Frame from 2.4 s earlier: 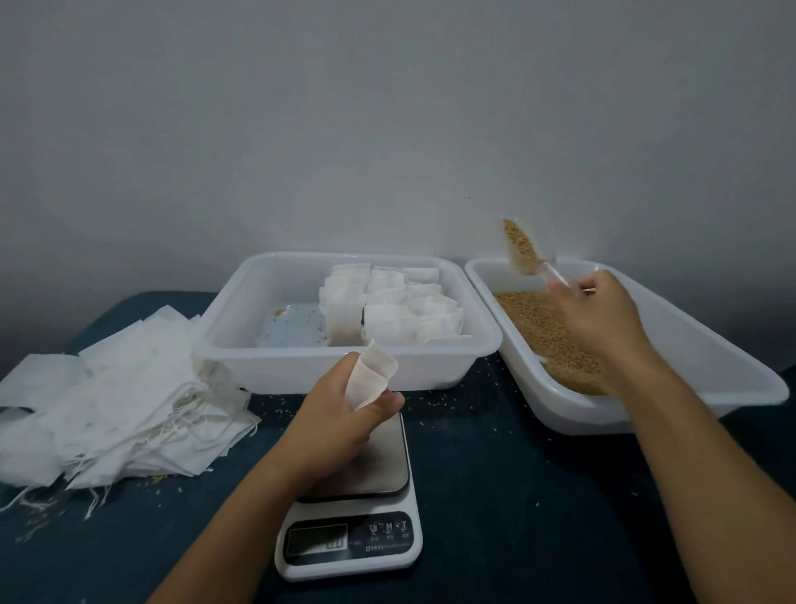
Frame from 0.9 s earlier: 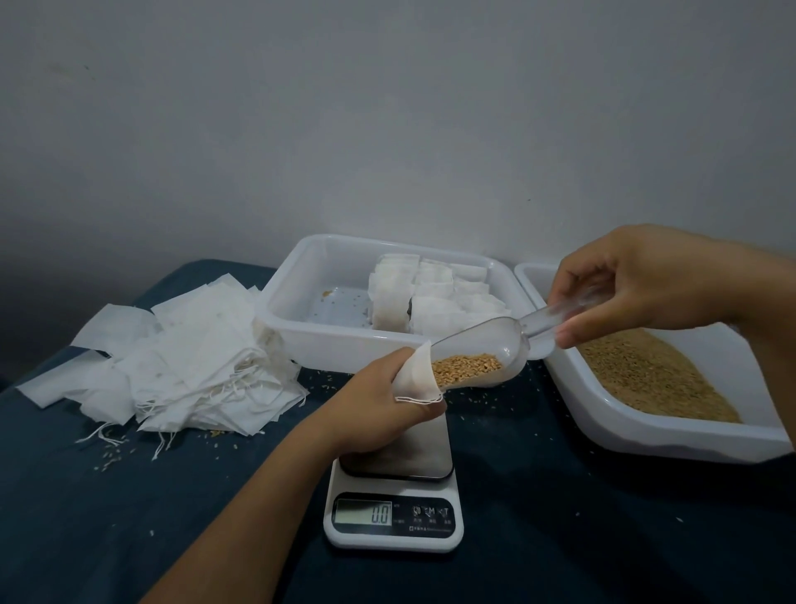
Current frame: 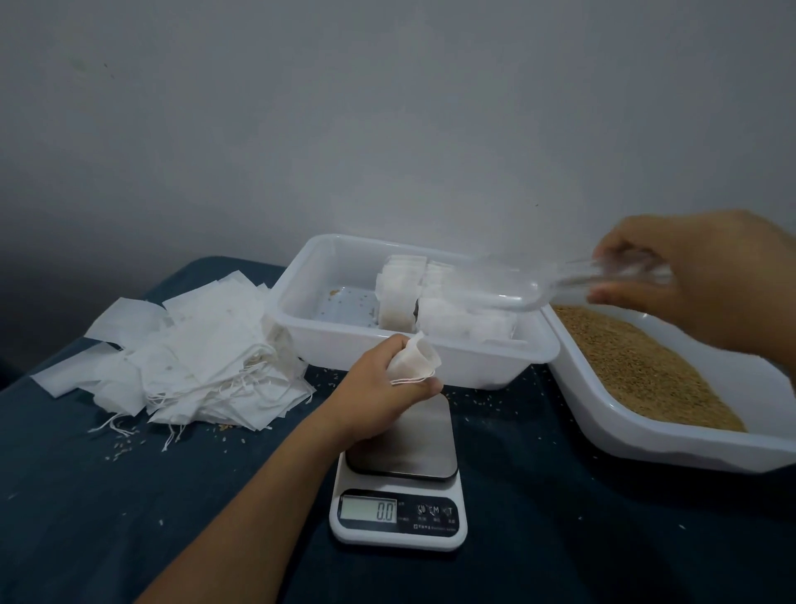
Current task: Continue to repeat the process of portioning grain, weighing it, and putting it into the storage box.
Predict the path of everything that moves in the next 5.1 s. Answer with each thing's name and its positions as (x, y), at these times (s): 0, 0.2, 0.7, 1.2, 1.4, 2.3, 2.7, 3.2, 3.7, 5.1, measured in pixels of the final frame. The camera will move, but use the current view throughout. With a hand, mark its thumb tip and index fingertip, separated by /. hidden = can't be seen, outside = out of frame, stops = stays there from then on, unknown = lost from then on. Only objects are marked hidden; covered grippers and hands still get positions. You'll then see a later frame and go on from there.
clear plastic scoop: (507, 285) (523, 272) (396, 274) (416, 247) (435, 242) (440, 290) (397, 332) (467, 300) (466, 306) (510, 288)
white drawstring pouch: (412, 364) (415, 359) (413, 349) (440, 345) (436, 350) (429, 374) (408, 411) (408, 412) (408, 412) (404, 305)
left hand: (441, 381)/(429, 360) (444, 379)/(436, 362) (452, 371)/(425, 335) (434, 347)/(442, 335) (431, 339)/(441, 340) (422, 363)/(423, 351) (394, 398)/(396, 368) (344, 358)/(343, 365) (348, 360)/(345, 370) (397, 274)/(408, 275)
right hand: (590, 292)/(597, 271) (545, 310)/(556, 306) (425, 343)/(444, 341) (453, 314)/(475, 315) (448, 315)/(474, 319) (441, 363)/(473, 368) (422, 399)/(444, 393) (475, 351)/(485, 367) (475, 355)/(480, 366) (512, 340)/(512, 355)

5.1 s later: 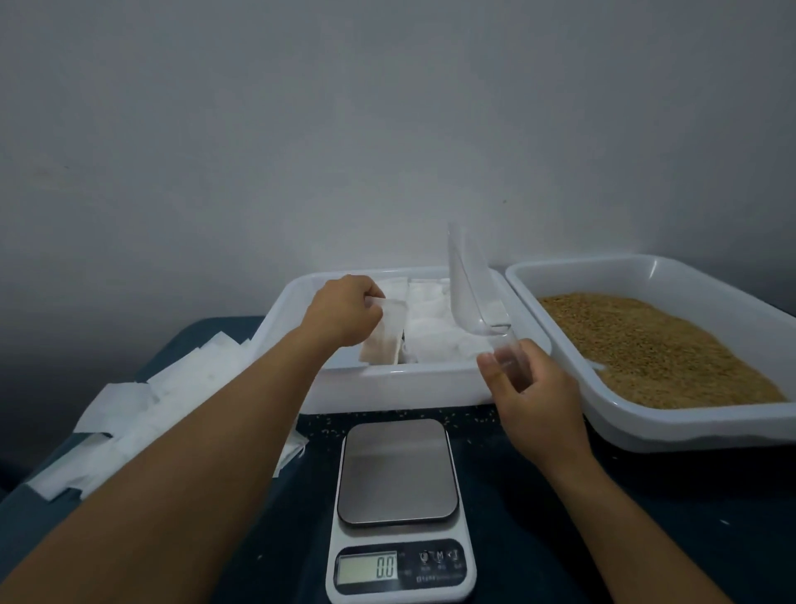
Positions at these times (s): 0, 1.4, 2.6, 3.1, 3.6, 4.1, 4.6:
clear plastic scoop: (474, 299) (479, 300) hidden hidden hidden (574, 368) (574, 368)
white drawstring pouch: hidden hidden hidden (187, 413) (320, 413) (410, 444) (397, 426)
left hand: (368, 304)/(381, 303) (377, 327)/(380, 332) (341, 429)/(333, 412) unknown
right hand: (486, 353)/(492, 368) (492, 352)/(510, 340) (253, 395)/(252, 384) (206, 417)/(206, 423) (347, 398)/(349, 395) (412, 409)/(411, 410) (409, 409)/(413, 401)

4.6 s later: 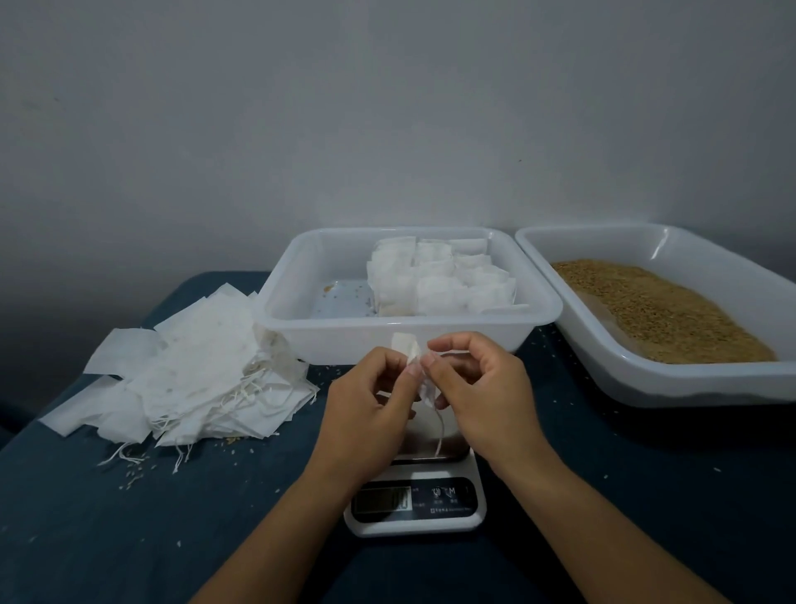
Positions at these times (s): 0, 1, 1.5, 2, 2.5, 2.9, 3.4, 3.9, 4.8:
clear plastic scoop: (602, 316) (602, 316) (602, 316) (602, 316) (602, 316) (602, 316) (596, 309) (593, 305) (592, 296)
white drawstring pouch: (414, 371) (411, 404) (401, 409) (413, 387) (433, 401) (445, 376) (451, 368) (435, 358) (435, 358)
left hand: (418, 364)/(420, 378) (401, 377)/(401, 366) (393, 372)/(391, 356) (452, 389)/(455, 330) (469, 416)/(486, 399) (486, 399)/(491, 364) (488, 404)/(493, 372) (470, 384)/(460, 348) (468, 383)/(465, 359)
right hand: (426, 356)/(431, 348) (420, 393)/(420, 379) (413, 399)/(415, 401) (435, 371)/(430, 380) (447, 380)/(465, 400) (459, 351)/(452, 346) (456, 366)/(457, 358) (608, 321)/(611, 322) (600, 297)/(629, 312)

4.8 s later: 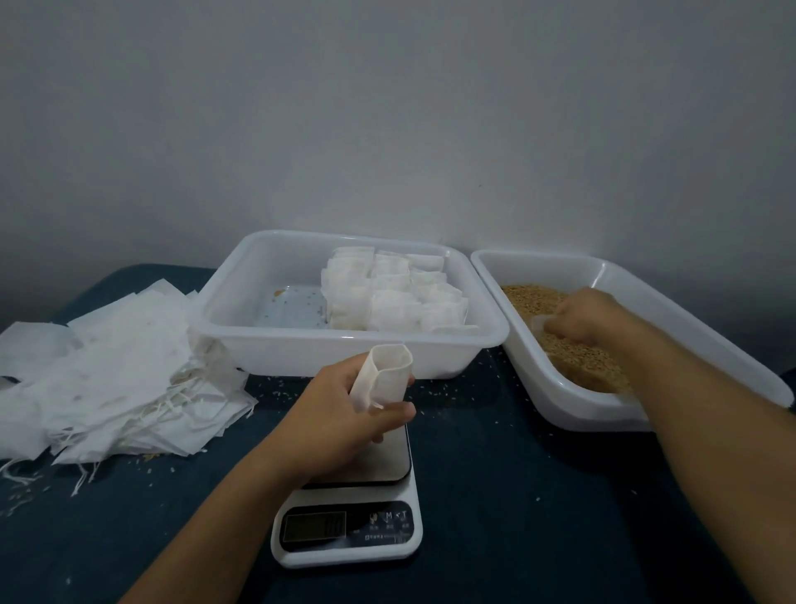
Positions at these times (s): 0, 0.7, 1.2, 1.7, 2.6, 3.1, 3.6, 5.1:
clear plastic scoop: (537, 321) (546, 272) (449, 318) (433, 358) (419, 340) (407, 273) (397, 261) (376, 292)
white drawstring pouch: (382, 379) (371, 372) (353, 364) (357, 374) (366, 379) (353, 360) (366, 391) (371, 396)
left hand: (414, 406)/(412, 381) (398, 390)/(399, 362) (377, 378)/(366, 355) (375, 386)/(364, 374) (383, 390)/(373, 378) (385, 380)/(383, 362) (399, 388)/(415, 367) (373, 388)/(372, 367)
right hand: (544, 323)/(568, 339) (563, 296)/(568, 322) (515, 339)/(504, 326) (503, 351)/(489, 335) (471, 324)/(467, 302) (442, 353)/(458, 341) (394, 365)/(415, 370) (378, 384)/(402, 380)

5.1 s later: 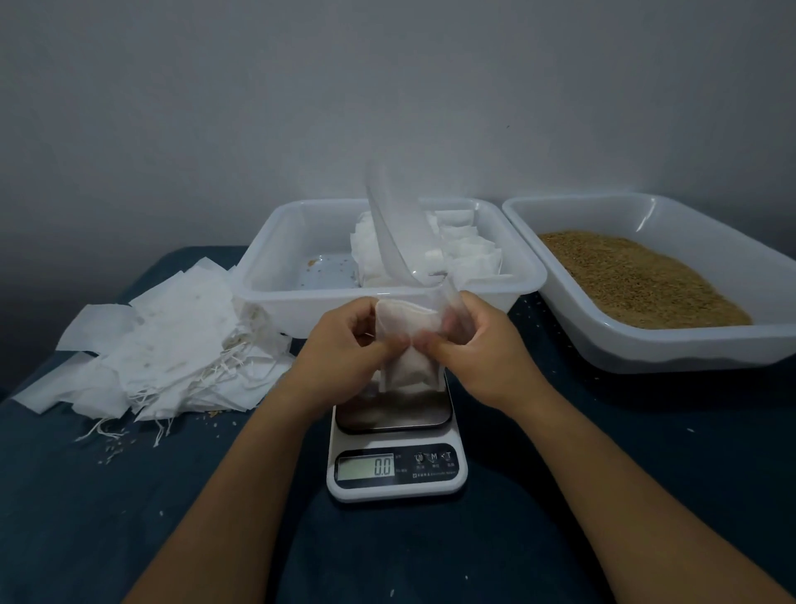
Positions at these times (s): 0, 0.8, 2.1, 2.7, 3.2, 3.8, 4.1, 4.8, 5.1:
clear plastic scoop: (404, 243) (446, 234) (583, 202) (593, 279) (593, 291) stops
white drawstring pouch: (408, 346) (399, 372) (398, 371) (398, 370) (417, 352) (506, 225) (542, 214) (583, 206) (597, 202)
left hand: (409, 338)/(407, 318) (334, 315)/(332, 317) (366, 335)/(349, 361) (378, 347)/(369, 358) (407, 317)/(393, 328) (497, 242)/(496, 235) (531, 232)/(522, 213) (563, 226)/(559, 204) (579, 223)/(573, 200)
right hand: (414, 335)/(438, 330) (453, 296)/(465, 308) (601, 235)/(618, 245) (600, 294)/(620, 305) (402, 334)/(404, 321) (516, 203)/(512, 208) (562, 219)/(552, 215) (582, 239)/(582, 217) (584, 235)/(588, 206)

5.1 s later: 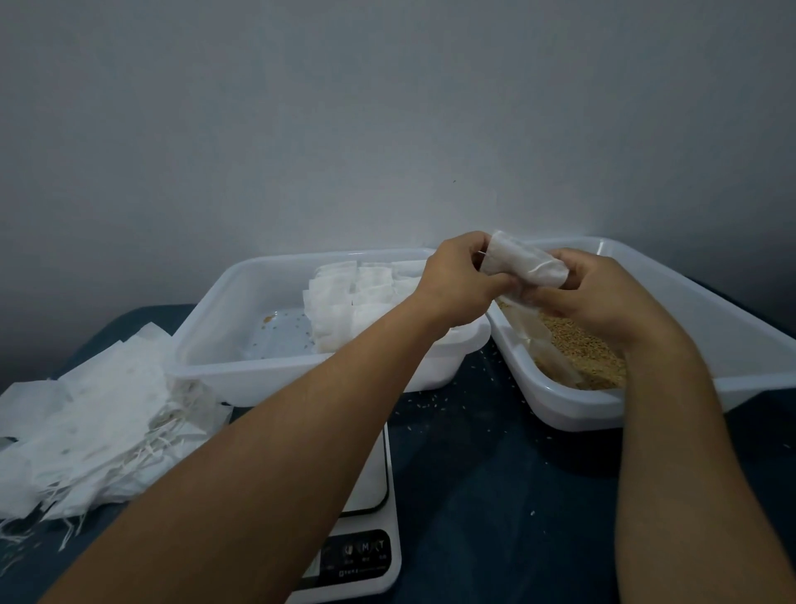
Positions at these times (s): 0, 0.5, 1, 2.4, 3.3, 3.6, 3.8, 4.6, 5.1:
white drawstring pouch: (522, 264) (518, 267) (515, 268) (351, 345) (321, 414) (334, 437) (336, 441) (348, 434) (348, 434)
left hand: (511, 282)/(505, 259) (507, 285)/(498, 264) (508, 285)/(498, 262) (348, 363)/(348, 352) (306, 414)/(309, 399) (317, 439)/(308, 418) (313, 430)/(302, 396) (266, 416)/(262, 412) (269, 415)/(263, 413)
right hand: (515, 295)/(520, 264) (515, 294)/(519, 263) (506, 298)/(513, 261) (363, 313)/(364, 321) (345, 405)/(337, 378) (355, 428)/(346, 396) (358, 415)/(359, 380) (407, 400)/(409, 411) (390, 384)/(395, 406)

